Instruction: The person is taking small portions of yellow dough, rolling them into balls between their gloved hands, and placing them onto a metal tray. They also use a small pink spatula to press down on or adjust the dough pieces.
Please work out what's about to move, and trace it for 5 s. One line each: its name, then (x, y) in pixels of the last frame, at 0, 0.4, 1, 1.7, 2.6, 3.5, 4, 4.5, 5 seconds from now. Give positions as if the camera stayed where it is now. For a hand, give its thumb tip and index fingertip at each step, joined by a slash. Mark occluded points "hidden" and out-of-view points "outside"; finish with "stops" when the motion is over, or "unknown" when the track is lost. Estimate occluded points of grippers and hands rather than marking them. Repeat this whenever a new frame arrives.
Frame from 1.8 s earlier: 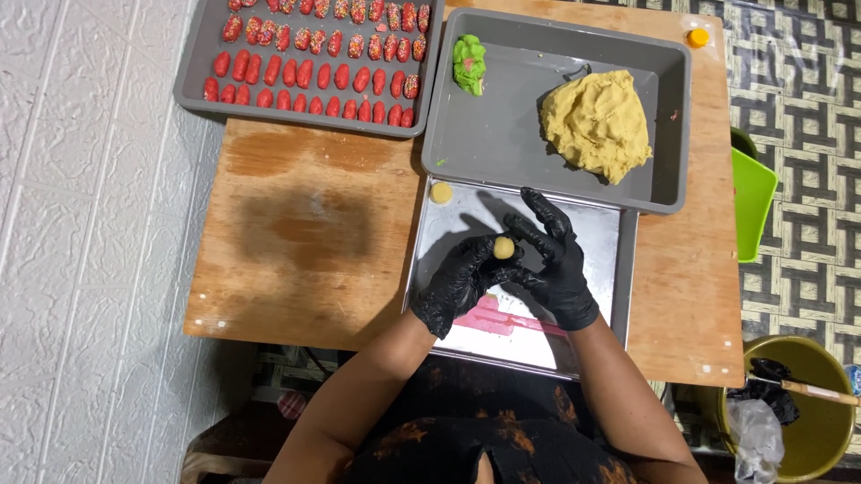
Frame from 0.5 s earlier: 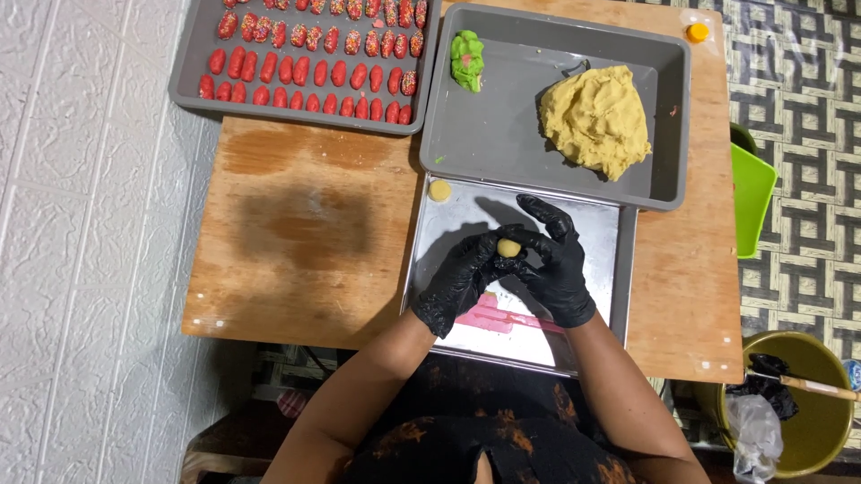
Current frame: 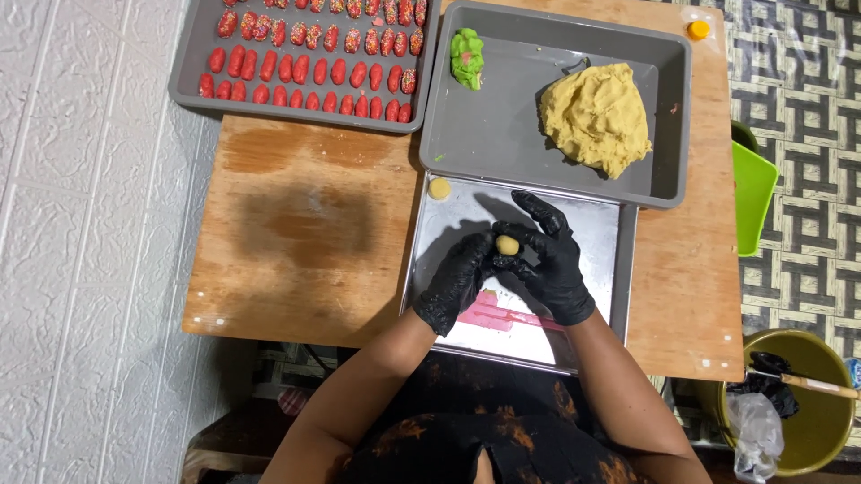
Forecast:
yellow dough piece: (507, 245) (485, 243) (483, 241) stops
pink spatula: (504, 316) (504, 316) (504, 316) (504, 316) (504, 316) (504, 316) (504, 316) (496, 315) (539, 259)
left hand: (491, 233)/(498, 229) (432, 223)/(432, 197) (465, 254)/(466, 218) (458, 248)/(461, 208) (458, 247)/(458, 213) (458, 246)/(457, 208) (455, 244)/(454, 206) (447, 239)/(433, 196) (452, 240)/(433, 196)
right hand: (495, 255)/(501, 221) (516, 244)/(512, 223) (490, 240)/(502, 233) (494, 277)/(481, 238) (498, 270)/(495, 244) (481, 270)/(494, 267) (505, 267)/(509, 252) (518, 333)/(520, 316) (567, 260)/(559, 276)

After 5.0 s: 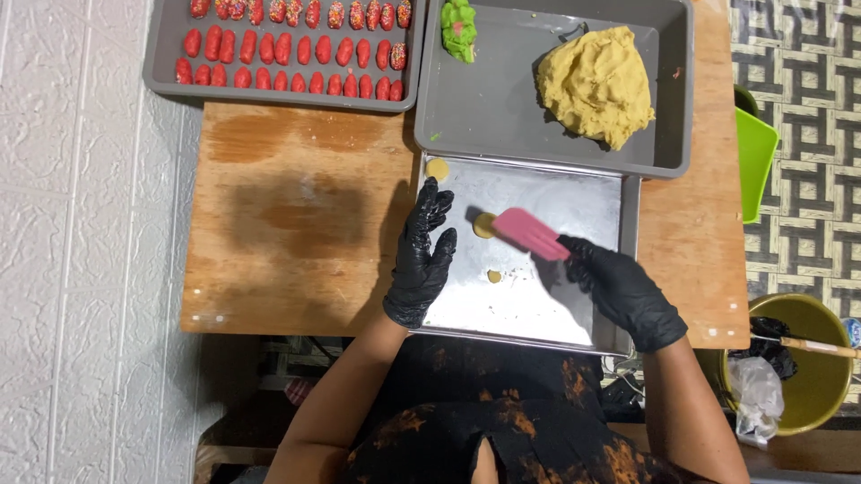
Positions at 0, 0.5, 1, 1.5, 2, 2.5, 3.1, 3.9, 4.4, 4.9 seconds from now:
pink spatula: (545, 242) (534, 223) (528, 229) (527, 232) (527, 235) (530, 227) (526, 216) (531, 212) (519, 227) (511, 230)
left hand: (456, 229)/(435, 184) (458, 231)/(455, 193) (456, 231)/(438, 187) stops
right hand: (575, 243)/(567, 259) (563, 243)/(570, 216) (563, 256)/(570, 224) (557, 254)/(569, 225) (558, 262)/(559, 236) (569, 250)/(565, 226) (569, 220)/(560, 198) (564, 220)/(571, 206) (549, 259)/(550, 233) (545, 259)/(540, 236)

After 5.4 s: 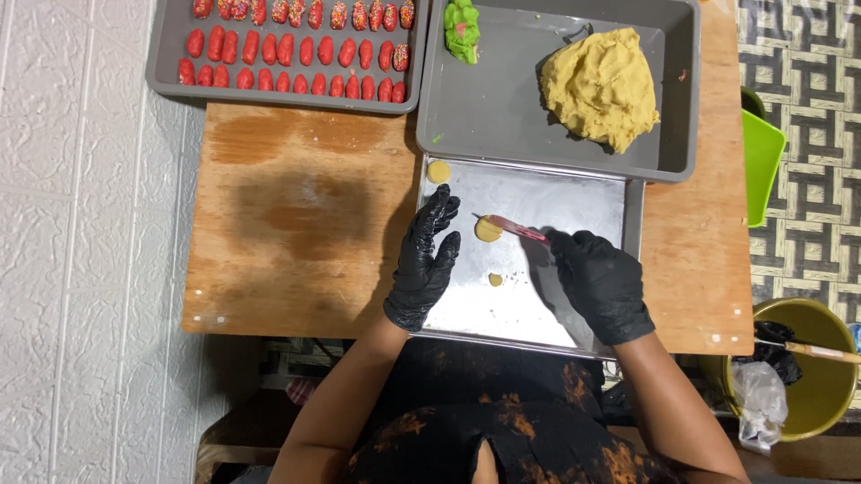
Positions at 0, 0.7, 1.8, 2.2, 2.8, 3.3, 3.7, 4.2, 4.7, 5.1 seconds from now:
pink spatula: (527, 231) (527, 229) (542, 236) (518, 219) (526, 205) (518, 203) (504, 207) (545, 195) (555, 216) (557, 215)
left hand: (456, 234)/(446, 193) (457, 233)/(448, 192) (458, 233)/(448, 191) (449, 230)/(440, 193) (448, 230)/(439, 194) (448, 231)/(439, 194) (449, 230)/(441, 196) (451, 231)/(443, 193) (439, 229)/(429, 193) (429, 226)/(412, 190)
right hand: (560, 263)/(555, 236) (559, 259)/(555, 237) (575, 262)/(569, 236) (553, 205)/(535, 197) (544, 189)/(550, 174) (535, 191)/(539, 175) (518, 192)/(526, 180) (580, 211)/(574, 192) (566, 239)/(581, 214) (571, 235)/(573, 196)

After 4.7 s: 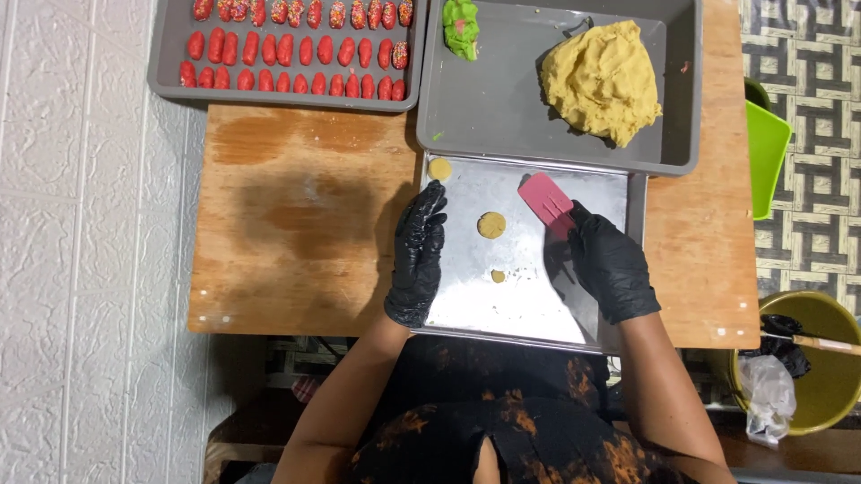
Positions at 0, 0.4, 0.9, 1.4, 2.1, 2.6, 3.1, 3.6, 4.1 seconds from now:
pink spatula: (556, 211) (557, 211) (569, 219) (569, 219) (546, 225) (551, 250) (533, 233) (528, 220) (520, 218)
left hand: (440, 226)/(429, 190) (430, 224)/(412, 187) (434, 225)/(421, 191) (434, 225)/(423, 192) (441, 229)/(429, 194) (473, 242)/(471, 199) stops
right hand: (568, 235)/(582, 209) (573, 230)/(574, 191) (466, 266)/(464, 208) (474, 266)/(478, 206) (562, 250)/(579, 225) (568, 268)/(572, 255) (540, 243)/(564, 231) (552, 226)/(570, 216) (550, 209)/(546, 200)

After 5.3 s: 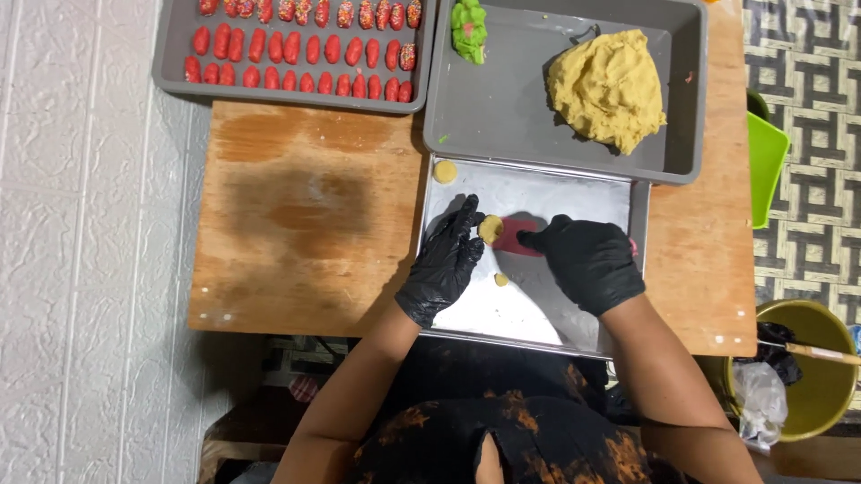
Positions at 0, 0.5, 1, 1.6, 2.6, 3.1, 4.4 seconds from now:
yellow dough piece: (491, 229) (488, 229) (463, 223) (489, 209) (453, 187) (448, 186) (454, 181)
yellow dough piece: (445, 172) (445, 172) (445, 172) (444, 175) (455, 241) hidden (457, 235)
pink spatula: (523, 238) (522, 236) (495, 230) (523, 226) (486, 198) (478, 192) (548, 214)
left hand: (479, 243)/(474, 197) (478, 242)/(474, 199) (406, 231)/(411, 185) (445, 194)/(435, 159) (474, 266)/(451, 221) (492, 253)/(473, 194) (479, 240)/(451, 212)
right hand: (555, 250)/(547, 237) (551, 252)/(542, 230) (500, 234)/(529, 231) (547, 251)/(531, 230) (503, 217)/(494, 195) (497, 214)/(490, 191) (575, 234)/(564, 207)

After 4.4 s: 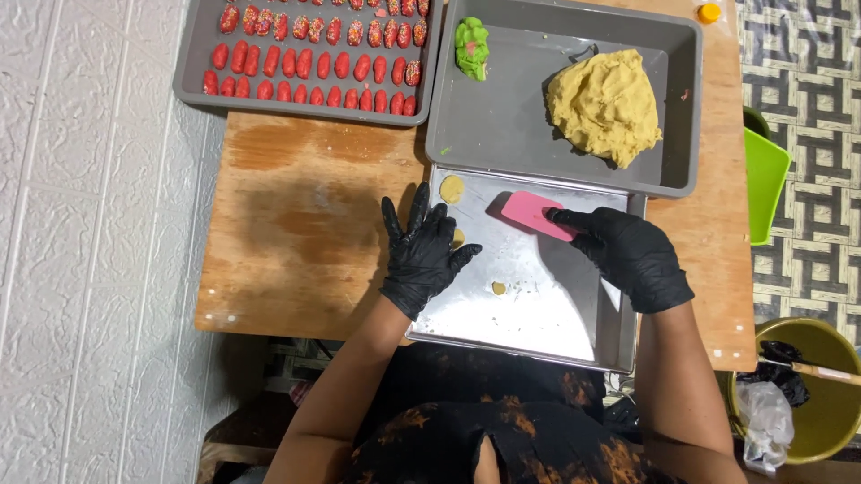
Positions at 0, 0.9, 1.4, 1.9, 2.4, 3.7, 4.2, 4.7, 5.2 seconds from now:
yellow dough piece: (457, 238) (457, 238) (459, 241) (493, 256) (480, 227) (484, 243) (484, 233) (515, 231) (553, 230)
pink spatula: (545, 218) (499, 208) (517, 131) (555, 136) stops
left hand: (479, 243)/(452, 216) (475, 250)/(458, 213) (457, 252)/(461, 220) (496, 268)/(500, 234) (489, 236)/(486, 211) (499, 254)/(495, 233) (494, 240)/(493, 217) (495, 239)/(491, 209) (487, 206)/(522, 206)
right hand: (572, 238)/(561, 211) (513, 223)/(519, 210) (536, 148)/(522, 121) (553, 225)/(545, 201) (522, 275)/(514, 260) (499, 256)/(496, 244) (637, 97)/(649, 54) (508, 240)/(508, 198) (569, 223)/(554, 196)

